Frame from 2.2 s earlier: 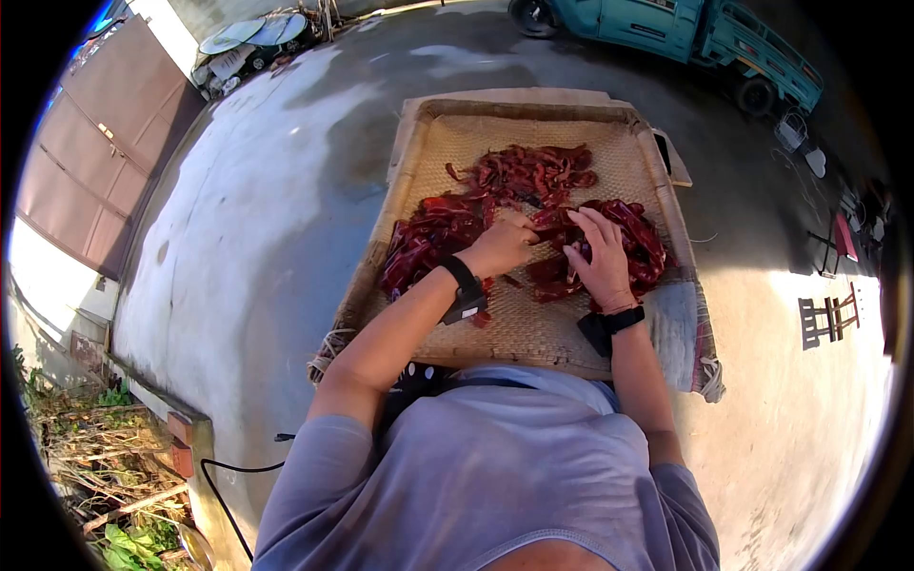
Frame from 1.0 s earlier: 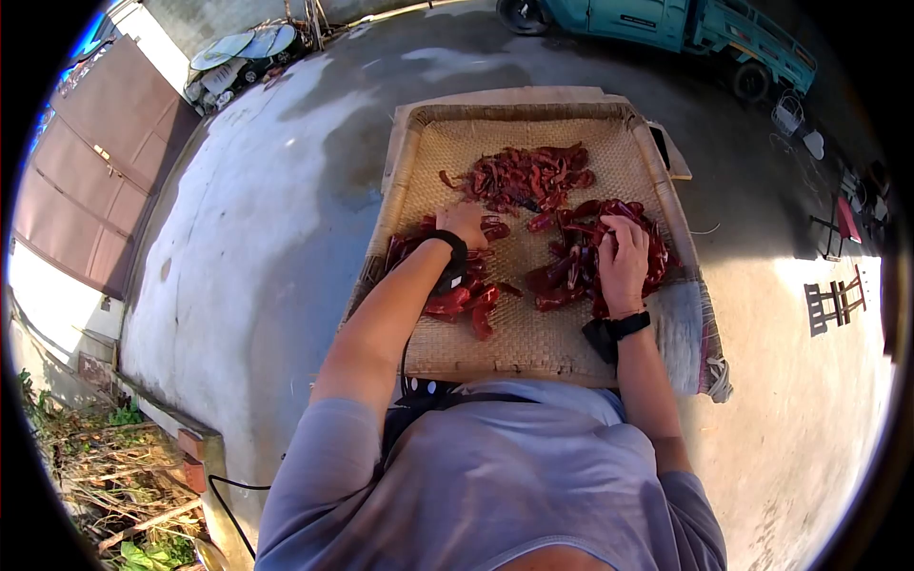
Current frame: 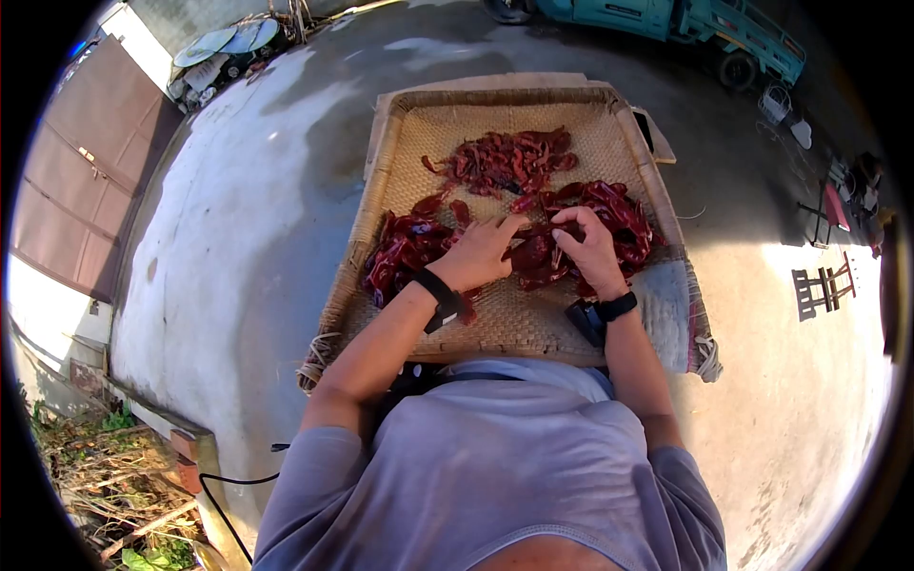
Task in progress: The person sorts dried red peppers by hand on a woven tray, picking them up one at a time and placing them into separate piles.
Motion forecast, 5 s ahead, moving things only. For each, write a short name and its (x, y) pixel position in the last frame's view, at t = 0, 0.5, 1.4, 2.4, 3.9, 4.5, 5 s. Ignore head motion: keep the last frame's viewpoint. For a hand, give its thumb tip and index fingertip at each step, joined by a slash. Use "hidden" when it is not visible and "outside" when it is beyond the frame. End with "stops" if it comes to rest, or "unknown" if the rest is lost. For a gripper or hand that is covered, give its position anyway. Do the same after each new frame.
handful of dried red peppers: (530, 254) (506, 256) (515, 264) (508, 267) (516, 269) (457, 287) (457, 287)
left hand: (507, 264)/(519, 221) (518, 210)/(522, 206) (502, 219)/(514, 225) (506, 222)/(512, 227) (504, 218)/(527, 226) (470, 228)/(464, 219) (510, 243)/(512, 239)
right hand: (555, 233)/(557, 220) (608, 205)/(616, 188) (566, 237)/(571, 205) (528, 258)/(524, 236) (565, 249)/(569, 227) (619, 258)/(616, 247) (572, 247)/(571, 222)

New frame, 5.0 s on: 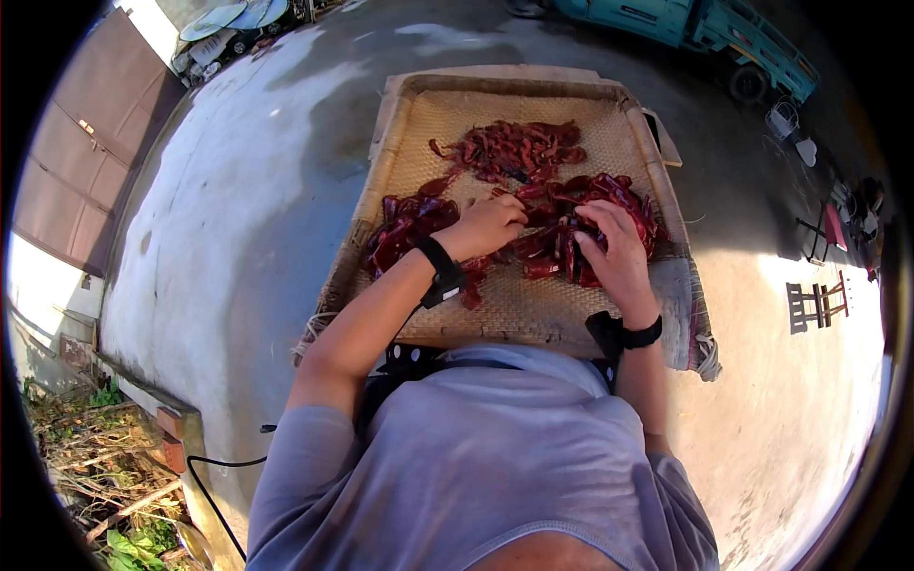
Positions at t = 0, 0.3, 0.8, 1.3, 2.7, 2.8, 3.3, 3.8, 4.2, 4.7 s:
dark red dried pepper: (528, 243) (529, 243) (501, 245) (490, 240) hidden hidden hidden hidden hidden hidden
long dried red pepper: hidden hidden hidden hidden hidden hidden hidden hidden (627, 255) (640, 271)
left hand: (518, 230)/(520, 225) (521, 236)/(536, 232) (484, 236)/(499, 227) (463, 236)/(468, 229) (530, 248)/(535, 233) (519, 235)/(523, 222) (478, 256)/(482, 246) (528, 253)/(528, 242) (455, 235)/(466, 219) (521, 255)/(527, 230)
right hand: (583, 236)/(584, 211) (572, 253)/(568, 229) (594, 275)/(591, 264) (600, 266)/(599, 250) (550, 252)/(549, 227) (556, 256)/(553, 231) (643, 273)/(650, 265) (556, 267)/(552, 241) (641, 269)/(644, 246) (562, 257)/(566, 224)

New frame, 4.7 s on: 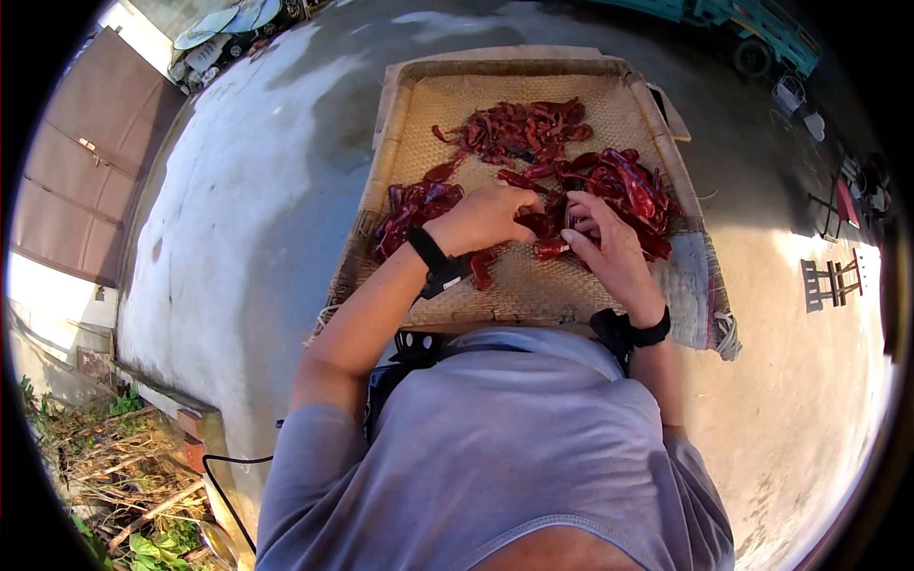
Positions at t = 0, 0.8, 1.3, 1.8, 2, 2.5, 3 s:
bunch of glossy dried red peppers: hidden hidden hidden (471, 219) (470, 219) (475, 215) (493, 223)
left hand: (530, 235)/(534, 210) (481, 267)/(484, 249) (521, 253)/(525, 239) (458, 218)/(461, 196) (460, 238)/(458, 203) (475, 207)/(467, 194) (487, 206)/(494, 197)
right hand: (571, 235)/(573, 201) (641, 236)/(639, 222) (579, 246)/(579, 222) (663, 217)/(661, 203) (663, 238)/(663, 226) (603, 226)/(601, 211) (518, 235)/(521, 209)

